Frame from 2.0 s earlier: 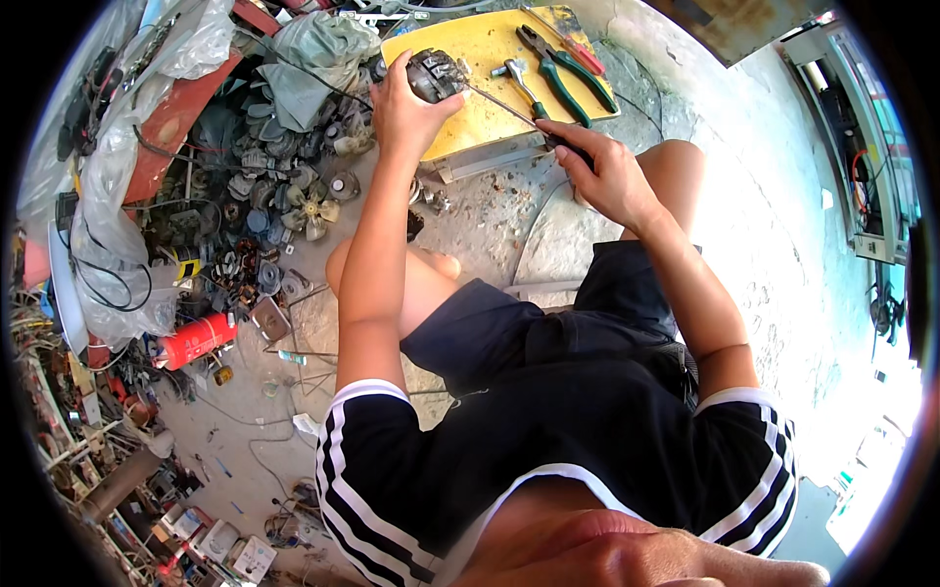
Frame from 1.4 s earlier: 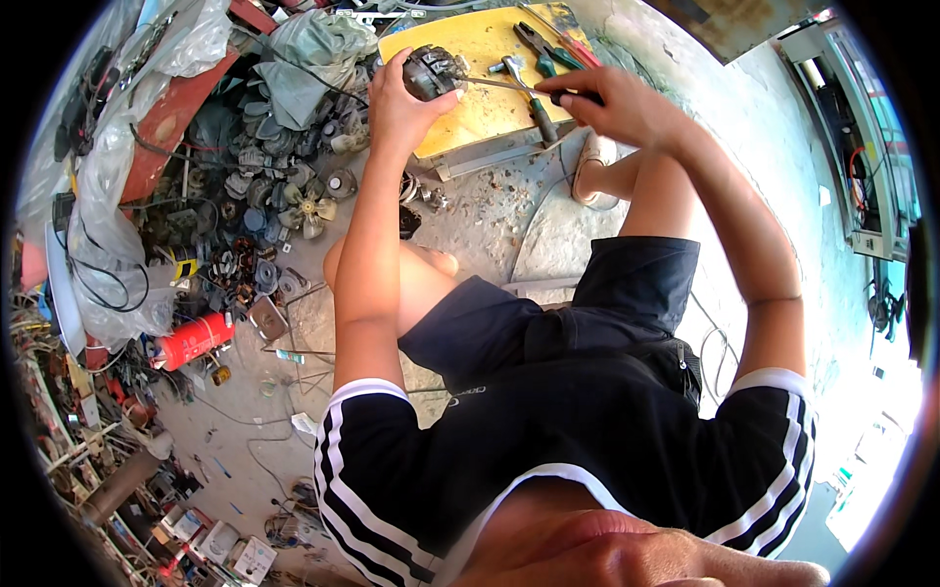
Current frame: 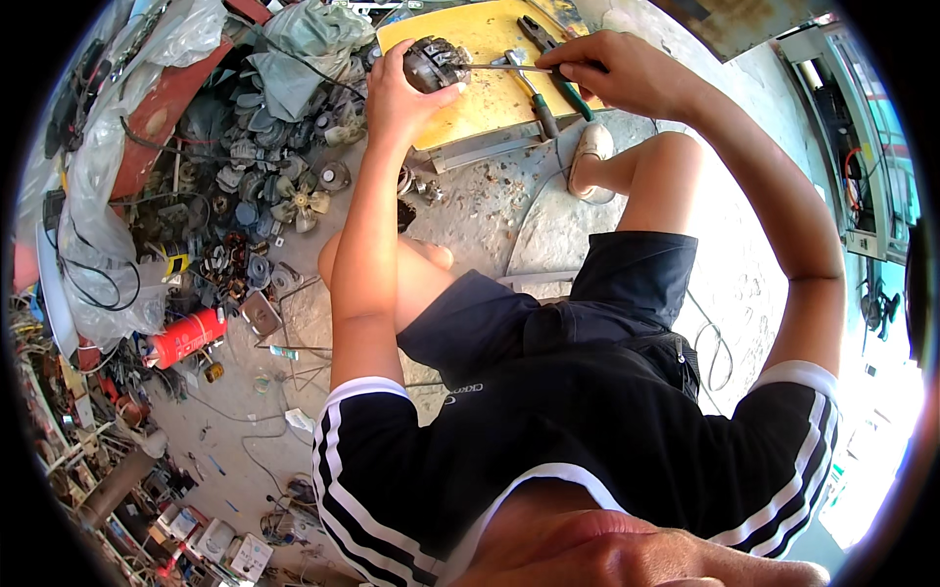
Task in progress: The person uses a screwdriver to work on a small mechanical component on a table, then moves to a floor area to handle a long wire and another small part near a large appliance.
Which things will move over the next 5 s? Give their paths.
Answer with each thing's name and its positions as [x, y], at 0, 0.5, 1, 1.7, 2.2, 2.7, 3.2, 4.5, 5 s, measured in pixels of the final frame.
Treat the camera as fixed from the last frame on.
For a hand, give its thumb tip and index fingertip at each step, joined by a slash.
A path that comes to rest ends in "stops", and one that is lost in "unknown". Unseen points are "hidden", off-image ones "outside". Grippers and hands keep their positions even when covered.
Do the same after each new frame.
long screwdriver with dark blue handle: [535, 68] [534, 61] [554, 71] [541, 81] [542, 87] [538, 76] [537, 76] [535, 67] [549, 98]
left hand: [457, 89]/[410, 41] [458, 88]/[413, 40] [451, 93]/[414, 41] [442, 102]/[428, 40] [441, 102]/[428, 41] [442, 103]/[431, 40] [442, 101]/[430, 39] [447, 104]/[427, 38] [451, 102]/[429, 37]
right hand: [568, 62]/[546, 63] [566, 55]/[544, 57] [580, 72]/[570, 62] [571, 88]/[557, 72] [573, 98]/[561, 80] [568, 85]/[552, 67] [566, 76]/[551, 62] [562, 72]/[544, 56] [560, 107]/[548, 95]

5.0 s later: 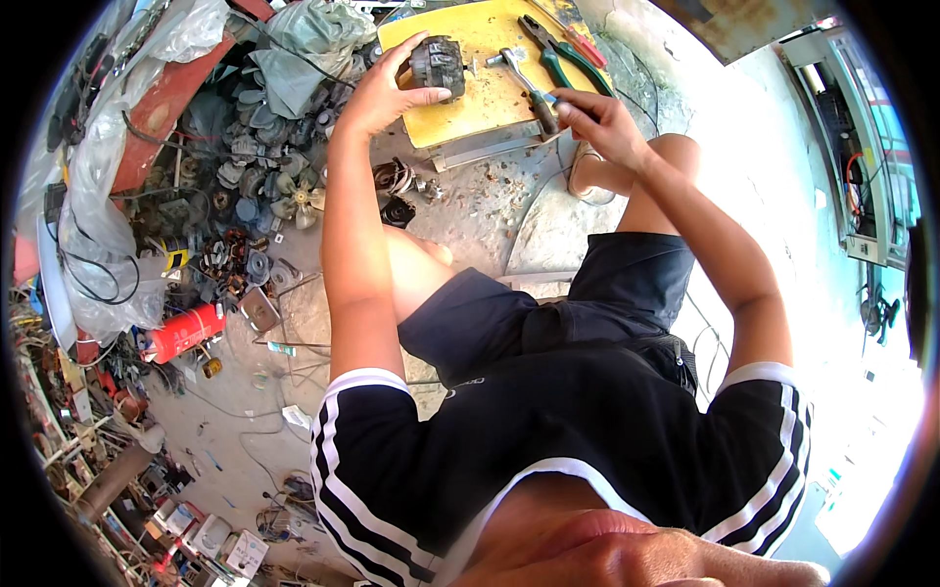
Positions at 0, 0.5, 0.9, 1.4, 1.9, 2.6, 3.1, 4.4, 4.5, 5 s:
small round dark metal motor: [438, 69] [442, 68] [442, 69] [443, 70] [512, 187] [509, 191] [514, 135] [455, 67] stops
long screwdriver with dark blue handle: [549, 97] [533, 103] [539, 97] [562, 101] [580, 215] [580, 199] [595, 59] [589, 94] stops
left hand: [450, 100]/[430, 35] [451, 102]/[432, 38] [450, 100]/[431, 37] [455, 101]/[428, 40] [488, 203]/[530, 160] [492, 211]/[522, 171] [516, 170]/[514, 97] [476, 93]/[428, 40] [478, 93]/[430, 41] [477, 92]/[436, 38]
right hand: [560, 106]/[548, 94] [564, 116]/[557, 97] [569, 112]/[564, 92] [570, 140]/[574, 109] [593, 236]/[592, 215] [605, 206]/[600, 194] [612, 100]/[619, 68] [536, 101]/[529, 86] [534, 100]/[527, 86] [521, 76]/[529, 90]

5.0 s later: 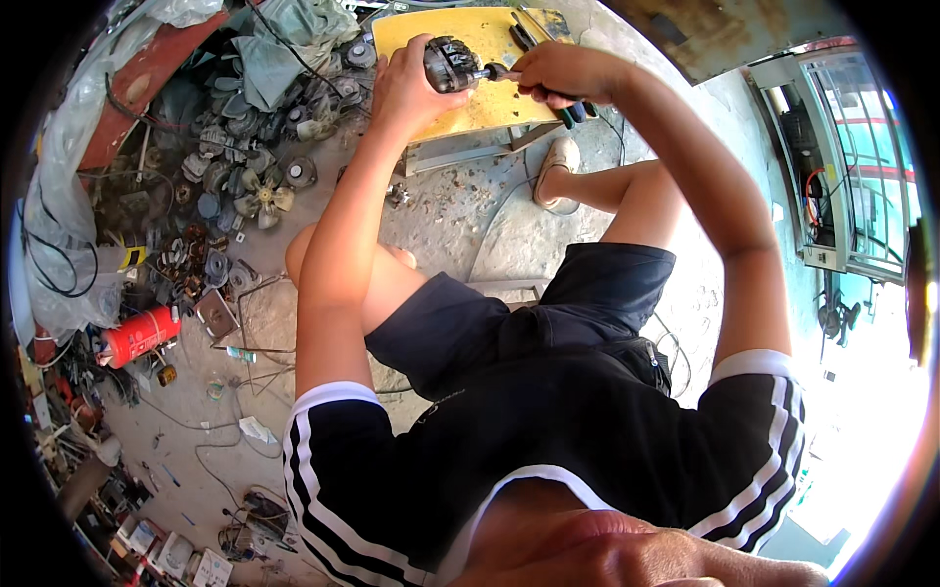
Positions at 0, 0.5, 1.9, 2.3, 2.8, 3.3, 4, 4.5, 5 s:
ratchet socket wrench: [524, 78] [532, 61] [516, 75] [504, 75] [505, 74] [510, 80] [512, 84] [501, 85] [507, 74]
left hand: [464, 94]/[431, 36] [470, 93]/[442, 33] [482, 48]/[431, 23] [469, 36]/[436, 38] [457, 35]/[439, 41] [455, 42]/[442, 40] [456, 42]/[439, 42] [450, 38]/[435, 37] [456, 27]/[431, 34]
right hand: [513, 80]/[519, 95] [513, 70]/[515, 73] [509, 84]/[523, 93] [495, 87]/[513, 95] [518, 92]/[527, 103] [510, 87]/[514, 90] [517, 101]/[511, 93] [509, 104]/[493, 92] [508, 85]/[511, 89]

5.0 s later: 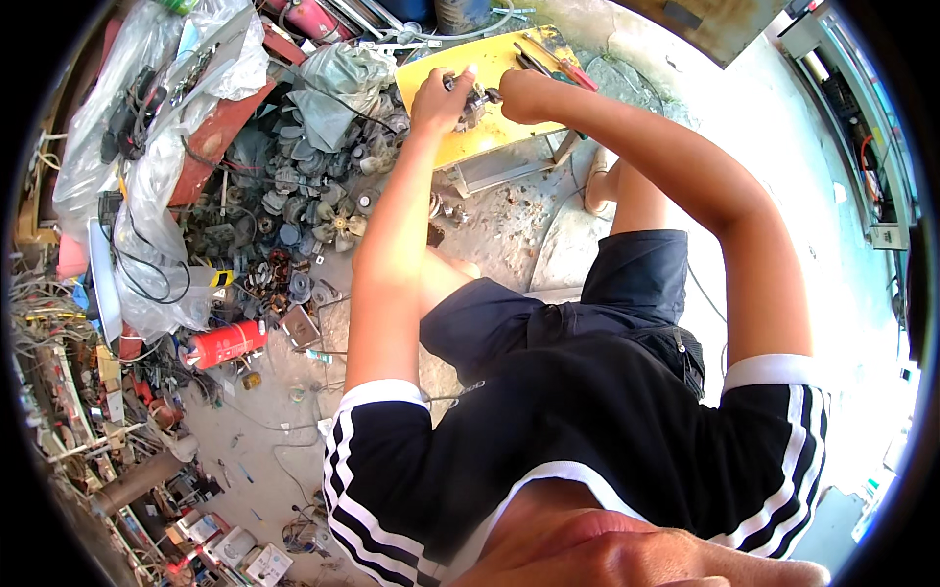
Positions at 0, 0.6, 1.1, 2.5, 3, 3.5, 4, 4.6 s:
small round dark metal motor: [466, 101] [462, 110] [464, 112] [447, 98] [450, 100] [453, 102] [469, 108] [462, 105]
ratchet socket wrench: [510, 97] [521, 101] [520, 102] [494, 101] [496, 106] [493, 116] [517, 127] [531, 120]
left hand: [455, 66]/[443, 74] [466, 69]/[457, 72] [460, 73]/[453, 84] [440, 65]/[447, 77] [441, 64]/[446, 73] [446, 70]/[446, 77] [468, 70]/[462, 82] [423, 73]/[408, 67]
right hand: [508, 107]/[515, 109] [501, 102]/[506, 106] [504, 104]/[513, 107] [494, 102]/[484, 97] [493, 112]/[485, 106] [494, 127]/[494, 101] [514, 134]/[516, 112] [527, 126]/[526, 109]

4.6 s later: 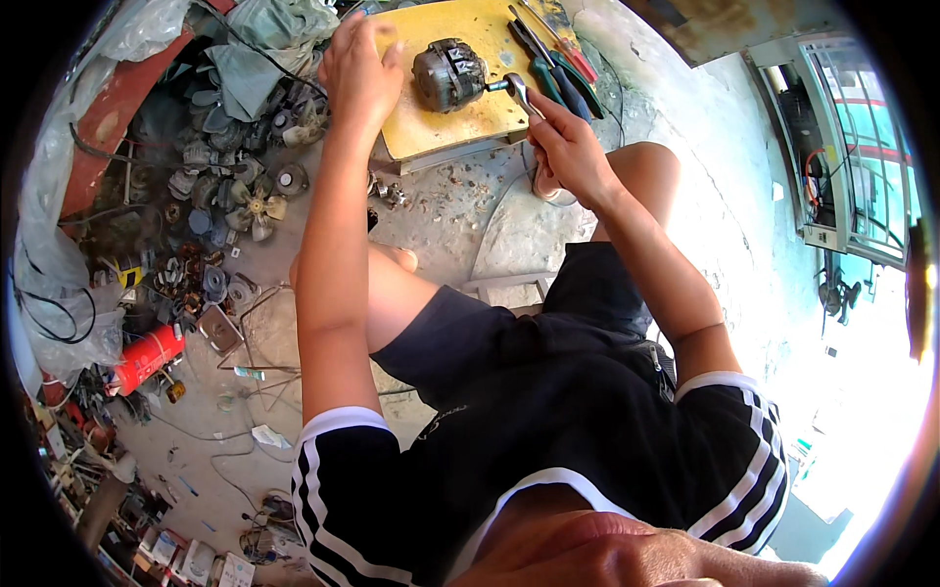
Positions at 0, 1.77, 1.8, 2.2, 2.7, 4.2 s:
ratchet socket wrench: [533, 110] [533, 95] [535, 101] [524, 78] [500, 100] [516, 109]
left hand: [406, 28]/[385, 18] [470, 108]/[448, 37] [470, 108]/[449, 37] [465, 100]/[426, 37] [460, 96]/[428, 32] [465, 102]/[435, 35]
right hand: [531, 118]/[525, 93] [534, 100]/[544, 116] [535, 101]/[543, 117] [527, 84]/[516, 87] [496, 116]/[508, 82] [514, 129]/[516, 94]

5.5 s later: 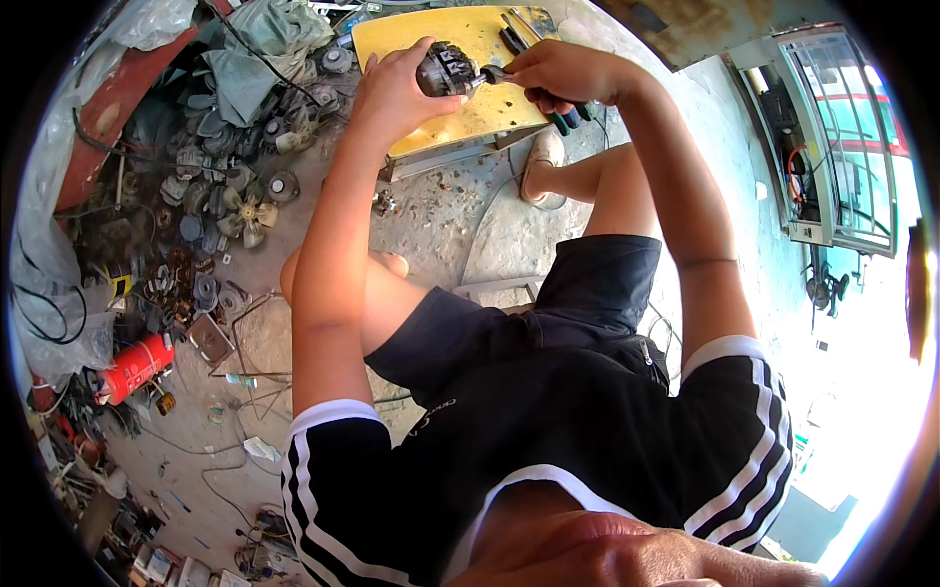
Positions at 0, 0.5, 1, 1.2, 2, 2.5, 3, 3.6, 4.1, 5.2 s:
small round dark metal motor: [445, 72] [445, 75] [447, 76] [447, 78] [453, 78] [452, 78] [451, 79] [456, 82] stops
ratchet socket wrench: [519, 81] [495, 116] [508, 66] [501, 57] [490, 45] [498, 63] [496, 61] [493, 49] hidden [500, 57]
left hand: [457, 101]/[431, 37] [453, 105]/[432, 41] [461, 107]/[428, 44] [463, 108]/[424, 48] [471, 105]/[426, 48] [470, 102]/[428, 49] [470, 102]/[430, 48] [477, 107]/[433, 57] [481, 110]/[441, 60] [479, 111]/[440, 62]
right hand: [513, 79]/[513, 94] [488, 140]/[503, 104] [508, 72]/[497, 46] [502, 64]/[486, 51] [493, 52]/[497, 63] [504, 82]/[492, 62] [499, 78]/[496, 49] [508, 52]/[501, 60] [495, 42]/[488, 45] [505, 73]/[493, 67]

